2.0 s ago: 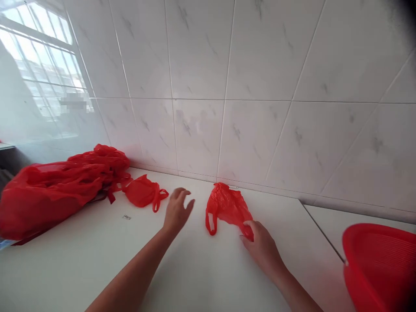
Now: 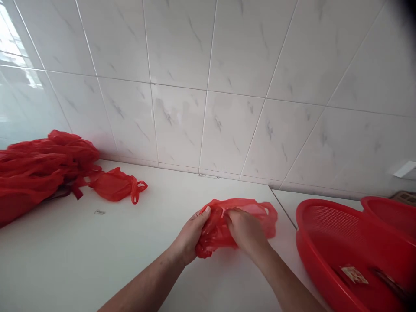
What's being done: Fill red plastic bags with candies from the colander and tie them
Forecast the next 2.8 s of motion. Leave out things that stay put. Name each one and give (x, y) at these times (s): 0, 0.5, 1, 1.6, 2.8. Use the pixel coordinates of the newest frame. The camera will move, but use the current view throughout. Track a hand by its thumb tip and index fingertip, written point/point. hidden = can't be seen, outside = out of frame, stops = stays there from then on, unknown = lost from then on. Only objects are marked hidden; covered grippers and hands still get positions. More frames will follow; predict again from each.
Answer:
red plastic bag: (228, 224) (219, 223) (226, 227) (226, 212) (224, 212)
handful of wrapped candies: (365, 277) (365, 277) (365, 277) (365, 277) (345, 272)
left hand: (208, 205)/(213, 218) (220, 232)/(221, 230) unknown

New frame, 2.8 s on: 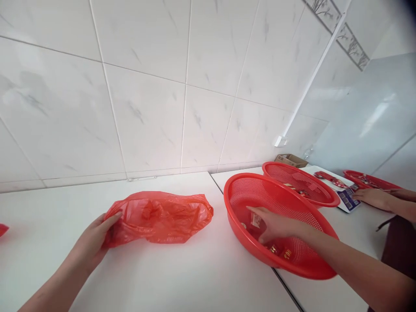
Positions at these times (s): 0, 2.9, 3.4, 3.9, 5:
red plastic bag: (159, 218) (153, 222) (153, 220) (153, 219) (150, 211)
red plastic colander: (280, 225) (230, 236) (248, 204) (271, 175) (271, 175)
handful of wrapped candies: (255, 223) (164, 209) (164, 209) (164, 209) hidden
small red and gold wrapped candies: (282, 252) (282, 252) (257, 215) (240, 190) hidden
left hand: (127, 213)/(127, 211) (115, 217)/(134, 208) (123, 219)/(136, 210) (122, 219)/(134, 209) (80, 204)/(78, 186)
right hand: (262, 237)/(248, 207) (214, 192)/(207, 181) (279, 195)/(274, 207) (243, 190)/(241, 191) (188, 176)/(190, 174)

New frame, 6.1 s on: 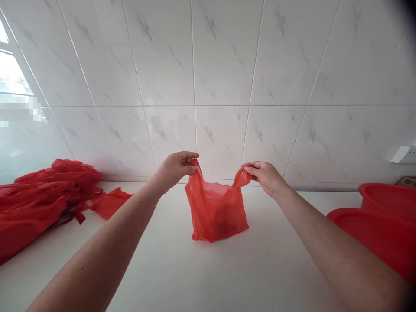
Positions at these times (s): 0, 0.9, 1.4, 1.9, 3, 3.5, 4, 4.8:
red plastic bag: (217, 210) (231, 221) (233, 222) (235, 222) (177, 234) (64, 251) stops
red plastic bag: (112, 203) (112, 203) (112, 203) (112, 203) (112, 203) (112, 203) (180, 195) (216, 205)
left hand: (198, 167)/(199, 157) (217, 186)/(221, 187) (222, 187)/(220, 191) (213, 218)/(212, 219) (167, 221)/(173, 218) (98, 221)/(101, 206) (188, 214)/(190, 203) (207, 207)/(205, 209)
right hand: (244, 168)/(244, 166) (227, 172)/(222, 186) (235, 192)/(227, 183) (243, 192)/(238, 188) unknown

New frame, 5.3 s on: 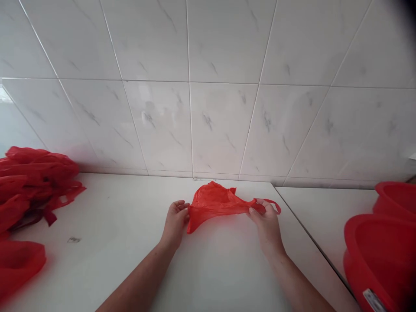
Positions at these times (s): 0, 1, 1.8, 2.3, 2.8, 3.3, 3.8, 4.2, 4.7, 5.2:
red plastic bag: (214, 202) (223, 218) (205, 232) (230, 232) (234, 242) (229, 242) (226, 242) (224, 245) (231, 241) (237, 247)
left hand: (189, 208)/(185, 204) (203, 215)/(201, 218) (245, 257)/(242, 269) unknown
right hand: (250, 207)/(255, 200) (258, 211)/(272, 192) (241, 221)/(234, 225) (265, 208)/(259, 201) (260, 216)/(257, 206) (233, 242)/(228, 241) (252, 253)/(232, 238) (254, 260)/(239, 264) (252, 219)/(249, 214) (234, 243)/(226, 242)

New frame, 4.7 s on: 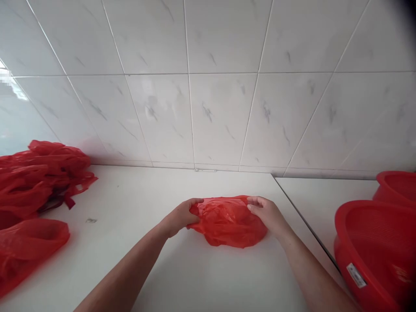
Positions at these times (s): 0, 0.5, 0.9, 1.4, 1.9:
red plastic bag: (228, 222) (233, 227) (228, 214) (231, 197) (242, 197)
left hand: (200, 220)/(205, 202) (210, 230)/(222, 220) (215, 216)/(224, 211) (211, 219)/(223, 211) (149, 197)/(147, 180)
right hand: (249, 204)/(246, 200) (230, 224)/(223, 223) (244, 206)/(239, 199) (244, 203)/(240, 197) (226, 225)/(225, 213)

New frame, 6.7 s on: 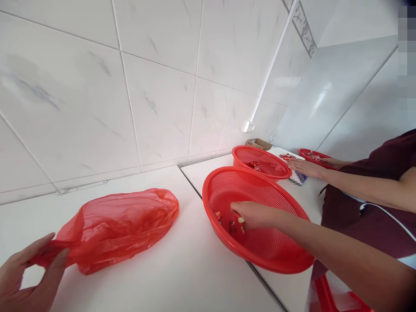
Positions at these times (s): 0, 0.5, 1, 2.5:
handful of wrapped candies: (233, 224) (226, 225) (225, 189) (129, 219)
right hand: (245, 230)/(235, 223) (232, 235)/(224, 229) (217, 202)/(206, 190) (163, 212)/(164, 208)

